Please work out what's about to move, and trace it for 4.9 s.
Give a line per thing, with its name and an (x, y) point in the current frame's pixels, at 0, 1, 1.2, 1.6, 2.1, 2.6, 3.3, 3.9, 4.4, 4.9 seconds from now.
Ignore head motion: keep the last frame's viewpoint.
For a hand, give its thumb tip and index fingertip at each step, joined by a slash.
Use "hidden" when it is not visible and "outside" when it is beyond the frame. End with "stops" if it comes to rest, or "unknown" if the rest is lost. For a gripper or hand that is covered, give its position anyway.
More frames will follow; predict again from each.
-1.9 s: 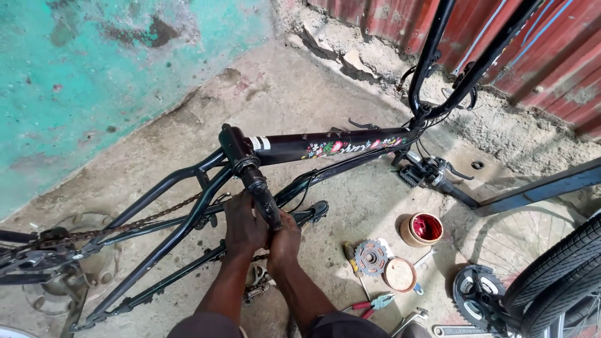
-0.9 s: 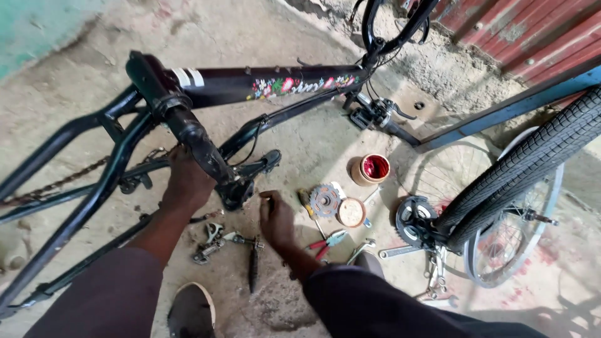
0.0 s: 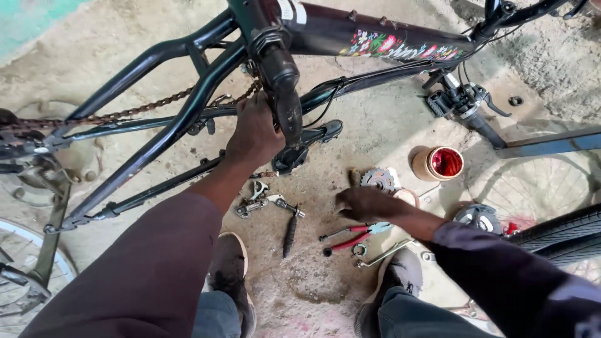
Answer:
red-handled cable cutters: hidden outside outside outside outside (435, 333) (449, 242) (345, 206) (310, 247) (323, 226)
black crank arm: (287, 108) (287, 108) (287, 108) (287, 108) (287, 108) (287, 108) (296, 81) (245, 94) (263, 94) (269, 99)
left hand: (288, 108)/(277, 100) (207, 116)/(211, 108) (249, 139)/(248, 135) (346, 263)/(347, 243) (376, 252)/(375, 241) (368, 273)/(354, 261) (310, 120)/(295, 97) (225, 121)/(197, 105) (234, 117)/(186, 37) (240, 124)/(195, 46)
right hand: (339, 214)/(339, 206) (431, 227)/(422, 221) (436, 242)/(437, 235) (423, 255)/(424, 251) outside/(439, 328) (445, 269)/(440, 265) (426, 138)/(384, 144) (338, 177)/(330, 185) (323, 167)/(296, 208) (311, 177)/(327, 172)

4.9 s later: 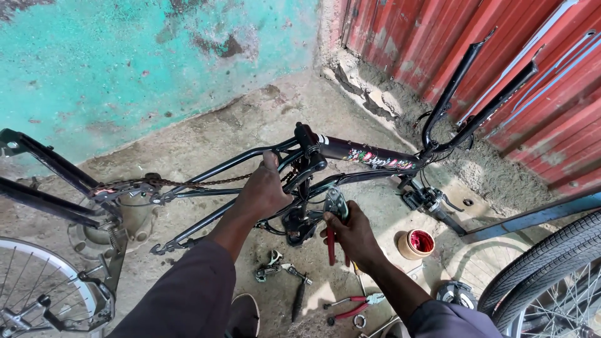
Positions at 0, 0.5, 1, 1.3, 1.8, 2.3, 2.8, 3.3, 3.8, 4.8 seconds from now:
red-handled cable cutters: (335, 225) (337, 234) (327, 236) (325, 245) (321, 217) (321, 229) (329, 231) (327, 226) (333, 268) (341, 291)
black bicycle cable housing: (320, 199) (320, 199) (320, 199) (320, 199) (320, 199) (320, 199) (320, 199) (320, 199) (320, 199) (333, 188)
left hand: (284, 189)/(267, 151) (284, 188)/(266, 151) (283, 193)/(272, 160) (284, 195)/(274, 162) (292, 191)/(270, 152) (292, 192)/(269, 152) (292, 191)/(269, 152) (289, 192)/(270, 152) (287, 196)/(274, 165) (290, 193)/(266, 153)
right hand: (326, 212)/(333, 213) (336, 208)/(327, 220) (343, 204)/(320, 231) (321, 236)/(313, 244) (326, 219)/(336, 210) (313, 224)/(324, 218) (323, 221)/(320, 227) (318, 222)/(328, 203) (318, 264)/(333, 265) (338, 186)/(323, 197)

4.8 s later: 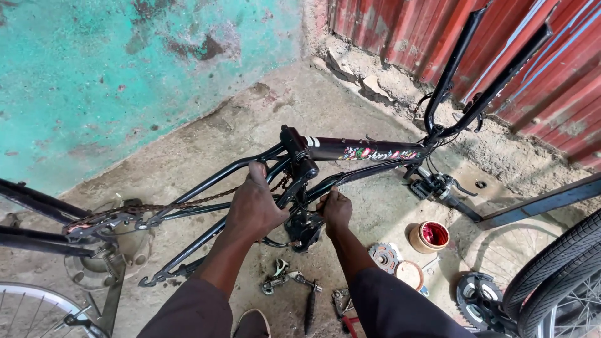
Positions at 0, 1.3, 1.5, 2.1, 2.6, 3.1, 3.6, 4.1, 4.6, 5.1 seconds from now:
black crank arm: (293, 189) (290, 190) (306, 189) (312, 189) stops
black bicycle cable housing: (331, 191) (323, 196) (326, 192) (324, 186) (325, 189) (343, 178) (338, 178) (335, 180) stops
left hand: (283, 203)/(253, 161) (281, 210)/(267, 169) (292, 202)/(285, 170) (269, 201)/(268, 203) (282, 211)/(268, 199) (287, 207)/(269, 195) stops
right hand: (336, 188)/(321, 200) (292, 209)/(299, 209) (298, 207)/(301, 204) (289, 204)/(295, 201) (323, 208)/(327, 205) (357, 177)/(358, 176) (351, 172)/(355, 174) (345, 177)/(348, 176) (343, 184)/(351, 175) (349, 183)/(356, 182)

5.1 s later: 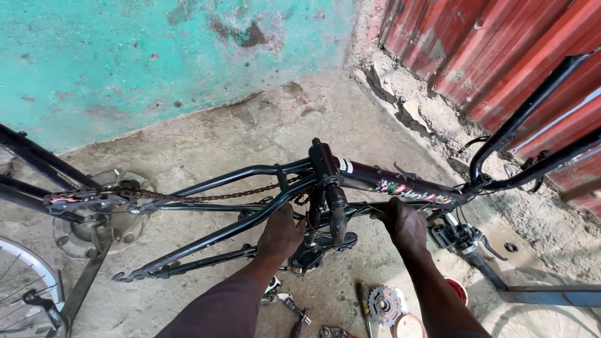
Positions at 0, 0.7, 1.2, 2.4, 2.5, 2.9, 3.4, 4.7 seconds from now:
left hand: (302, 220)/(284, 205) (296, 183)/(299, 185) (308, 189)/(308, 175) (303, 176)/(308, 187) (302, 176)/(307, 187) (299, 174)/(305, 185) stops
right hand: (377, 216)/(385, 217) (371, 217)/(382, 210) (378, 219)/(385, 207) (354, 217)/(334, 233) (353, 215)/(333, 232) (333, 241)/(338, 237) (308, 224)/(319, 228) (312, 245)/(330, 250)

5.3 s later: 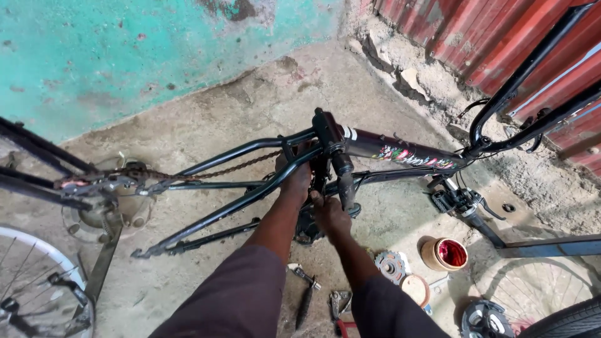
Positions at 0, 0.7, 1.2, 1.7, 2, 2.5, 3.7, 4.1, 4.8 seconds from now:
right hand: (311, 200)/(323, 211) (316, 191)/(322, 217) (318, 195)/(326, 212) (319, 199)/(329, 215) (318, 207)/(327, 211) (355, 201)/(362, 198) (361, 187)/(351, 199) stops

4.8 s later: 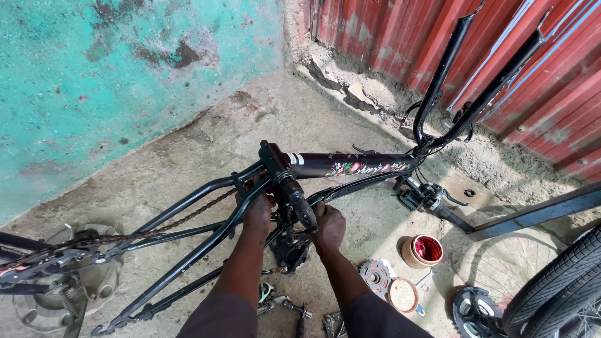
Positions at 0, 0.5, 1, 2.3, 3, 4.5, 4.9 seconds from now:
left hand: (257, 179)/(259, 187) (257, 180)/(259, 187) (256, 197)/(262, 208) (314, 151)/(304, 154) (310, 153)/(307, 155) (317, 171)/(318, 165) (315, 171)/(317, 165)
right hand: (321, 204)/(316, 218) (319, 201)/(315, 219) (313, 201)/(311, 216) (339, 199)/(344, 190) (339, 197)/(350, 195) (280, 231)/(272, 243) (283, 228)/(277, 243)

